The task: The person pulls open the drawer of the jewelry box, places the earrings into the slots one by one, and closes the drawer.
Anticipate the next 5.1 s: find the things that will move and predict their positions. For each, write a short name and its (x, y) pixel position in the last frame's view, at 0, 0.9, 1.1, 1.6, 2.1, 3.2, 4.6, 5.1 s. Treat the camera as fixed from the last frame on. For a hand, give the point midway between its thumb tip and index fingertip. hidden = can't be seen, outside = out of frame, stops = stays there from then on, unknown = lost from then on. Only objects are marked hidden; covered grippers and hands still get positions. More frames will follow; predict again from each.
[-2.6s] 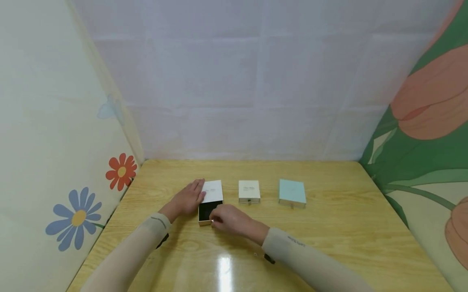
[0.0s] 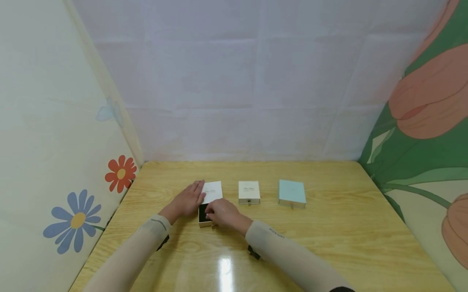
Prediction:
right hand: (208, 218) (210, 217) (211, 217) (209, 218) (209, 218) (214, 229) (209, 231) (208, 231)

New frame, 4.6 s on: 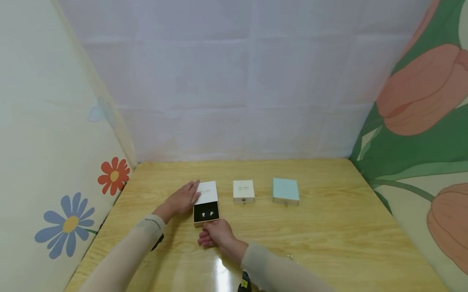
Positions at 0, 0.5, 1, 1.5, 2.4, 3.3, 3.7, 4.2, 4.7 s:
right hand: (204, 230) (204, 230) (204, 227) (204, 225) (204, 221) (204, 217) (204, 215) stops

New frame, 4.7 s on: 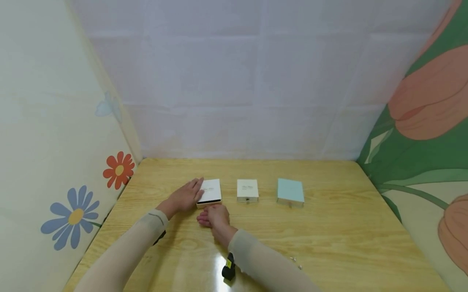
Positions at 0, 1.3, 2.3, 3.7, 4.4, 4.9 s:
left hand: (205, 186) (205, 186) (205, 186) (220, 182) (239, 184) (245, 183)
right hand: (207, 211) (207, 209) (207, 208) (244, 206) (249, 210) (252, 206)

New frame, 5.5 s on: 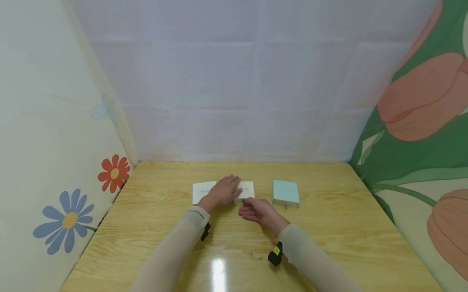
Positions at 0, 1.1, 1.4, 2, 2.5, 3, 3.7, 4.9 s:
right hand: (247, 205) (245, 206) (244, 207) (245, 208) (245, 209) (245, 210) (245, 211) (246, 214)

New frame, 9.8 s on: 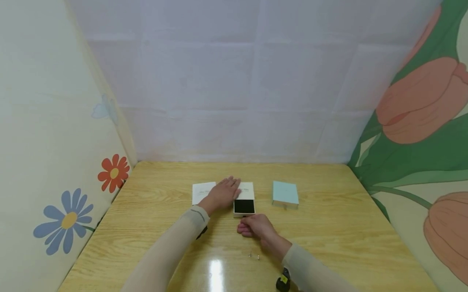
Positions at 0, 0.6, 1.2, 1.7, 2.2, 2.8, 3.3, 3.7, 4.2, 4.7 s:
small stud earring: (258, 257) (258, 257) (258, 257) (258, 257) (258, 257) (258, 257) (258, 257) (257, 257) (256, 254) (255, 238)
right hand: (245, 223) (248, 229) (253, 237) (257, 249) (258, 255) (259, 260) (260, 263) (261, 262) (259, 257) (260, 241)

